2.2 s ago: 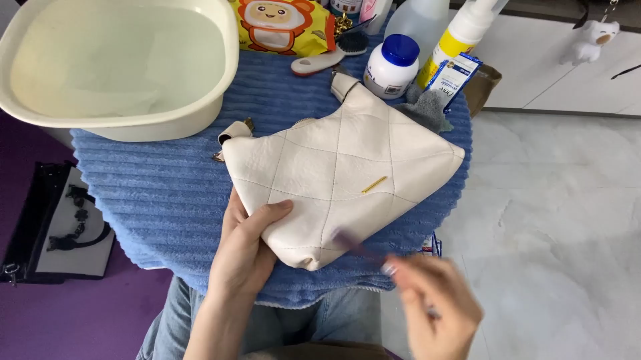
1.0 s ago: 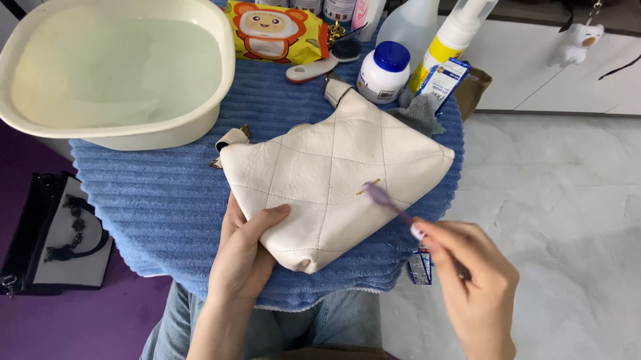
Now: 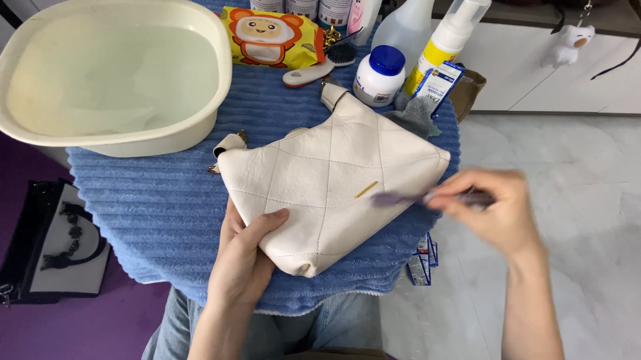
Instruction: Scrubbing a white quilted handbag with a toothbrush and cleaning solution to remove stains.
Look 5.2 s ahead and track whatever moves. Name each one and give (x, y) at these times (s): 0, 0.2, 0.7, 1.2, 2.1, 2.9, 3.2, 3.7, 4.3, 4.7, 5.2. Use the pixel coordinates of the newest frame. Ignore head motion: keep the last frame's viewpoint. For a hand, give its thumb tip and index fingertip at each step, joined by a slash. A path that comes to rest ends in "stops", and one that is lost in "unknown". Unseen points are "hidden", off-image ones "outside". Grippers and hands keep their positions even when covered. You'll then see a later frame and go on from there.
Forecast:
purple toothbrush: (431, 199) (426, 210) (441, 190) (447, 192) (463, 194) (475, 184) (474, 185) (447, 206) (429, 217) (408, 231) (392, 245)
right hand: (434, 204)/(437, 199) (431, 214)/(434, 208) (441, 195)/(445, 192) (445, 198)/(455, 195) (464, 201)/(469, 200) (475, 189)/(482, 191) (476, 186)/(482, 193) (446, 211)/(451, 214) (428, 218)/(437, 224) (408, 231)/(417, 233) (394, 244)/(403, 246)

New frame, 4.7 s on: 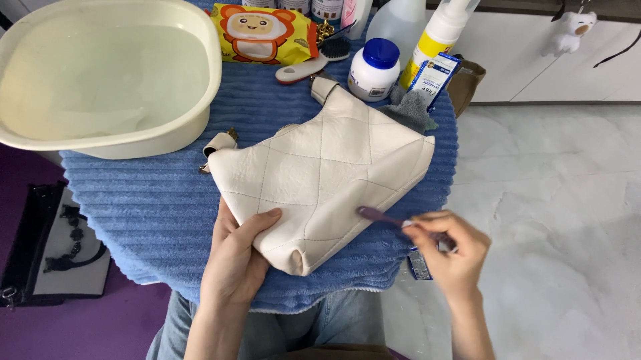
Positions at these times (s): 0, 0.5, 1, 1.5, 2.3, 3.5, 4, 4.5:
purple toothbrush: (407, 226) (390, 241) (386, 249) (375, 245) (369, 238) (369, 238) (401, 217) (441, 186)
right hand: (406, 226)/(416, 228) (392, 240)/(401, 241) (382, 252)/(394, 248) (373, 249)/(389, 239) (367, 243)/(384, 231) (366, 247)/(380, 234) (400, 224)/(414, 214) (436, 191)/(449, 180)

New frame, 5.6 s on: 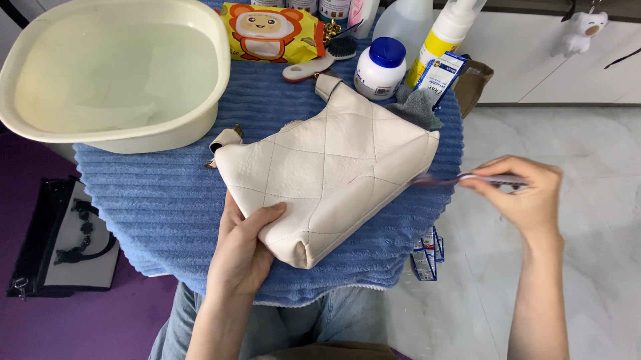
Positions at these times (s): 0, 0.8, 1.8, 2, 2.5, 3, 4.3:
white quilted handbag: (324, 178) (382, 186) (359, 85) (355, 86) (348, 107) (326, 129) (307, 145)
purple toothbrush: (467, 179) (538, 226) (407, 142) (451, 133) (406, 101) (384, 117) (380, 154)
left hand: (281, 205)/(259, 169) (334, 177)/(284, 153) (379, 13)/outside (368, 33)/(346, 17) (393, 86)/(383, 42) (352, 110)/(334, 81) (331, 97)/(280, 113)
right hand: (461, 183)/(478, 175) (440, 292)/(497, 169) (358, 175)/(377, 118) (420, 170)/(395, 134) (355, 142)/(368, 78) (343, 147)/(369, 150) (418, 159)/(383, 154)

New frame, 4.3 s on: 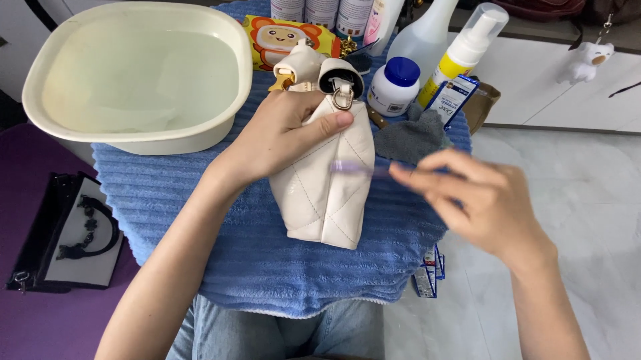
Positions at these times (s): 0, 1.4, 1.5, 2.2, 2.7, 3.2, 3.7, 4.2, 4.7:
purple toothbrush: (393, 173) (399, 180) (396, 198) (381, 228) (370, 247) (359, 243) (362, 221) (358, 218) (367, 220)
left hand: (349, 115)/(298, 127) (352, 121)/(300, 130) (351, 121)/(299, 129) (353, 126)/(299, 128) (353, 126)/(299, 130) (352, 124)/(299, 130) (350, 123)/(299, 132) (350, 119)/(300, 132) (387, 126)/(338, 142)
right hand: (428, 180)/(395, 173) (422, 191)/(400, 183) (418, 205)/(396, 198) (401, 226)/(380, 226) (397, 241)/(371, 243) (399, 231)/(359, 238) (389, 220)/(363, 220) (393, 217)/(358, 218) (400, 221)/(367, 219)

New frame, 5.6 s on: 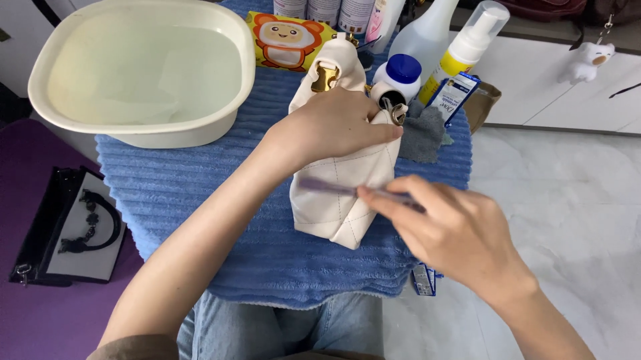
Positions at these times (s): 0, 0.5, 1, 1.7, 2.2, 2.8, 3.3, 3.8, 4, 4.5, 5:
white quilted handbag: (342, 157) (342, 157) (342, 155) (335, 152) (331, 153) (330, 153) (329, 154) (332, 151) (332, 150) (324, 150) (317, 142)
purple toothbrush: (361, 192) (367, 198) (398, 178) (406, 173) (410, 151) (373, 186) (379, 185) (401, 172) (427, 143) (409, 156) (365, 226)
left hand: (401, 129)/(357, 141) (401, 128)/(355, 143) (398, 126)/(352, 140) (387, 118)/(328, 115) (367, 87)/(344, 135) (368, 89)/(313, 112) (366, 89)/(312, 113) (362, 91)/(370, 122) (360, 91)/(348, 123) (346, 125)/(346, 126) (297, 125)/(318, 95)
right hand: (393, 194)/(364, 193) (392, 207)/(372, 203) (430, 188)/(403, 184) (433, 183)/(407, 178) (440, 164)/(415, 153) (408, 188)/(375, 187) (411, 187)/(381, 190) (427, 181)/(407, 175) (449, 154)/(434, 143) (431, 162)/(414, 160) (392, 215)/(369, 222)

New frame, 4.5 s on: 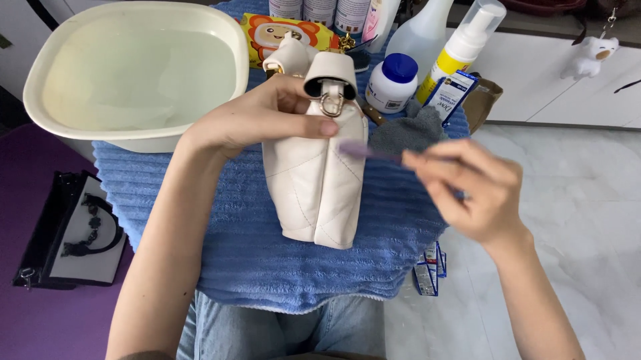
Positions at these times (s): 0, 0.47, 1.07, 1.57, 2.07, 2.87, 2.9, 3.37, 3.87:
white quilted handbag: (314, 155) (308, 147) (304, 143) (306, 164) (369, 189) (345, 141) stops
purple toothbrush: (403, 159) (359, 231) (364, 216) (516, 65) outside (527, 56) (514, 53) (519, 94) (417, 165)
left hand: (335, 129)/(337, 130) (287, 130)/(309, 99) (265, 142)/(287, 71) (226, 168)/(289, 150) (231, 68)/(297, 22) (339, 116)/(357, 29) (338, 122)/(360, 39) (366, 147)/(349, 125) (339, 105)/(339, 117)
right hand: (425, 165)/(407, 163) (386, 219)/(362, 227) (380, 215)/(363, 214) (453, 109)/(474, 124) (525, 133)/(516, 95) (351, 85)/(427, 95) (345, 91)/(419, 93) (486, 144)/(436, 130) (425, 179)/(418, 156)

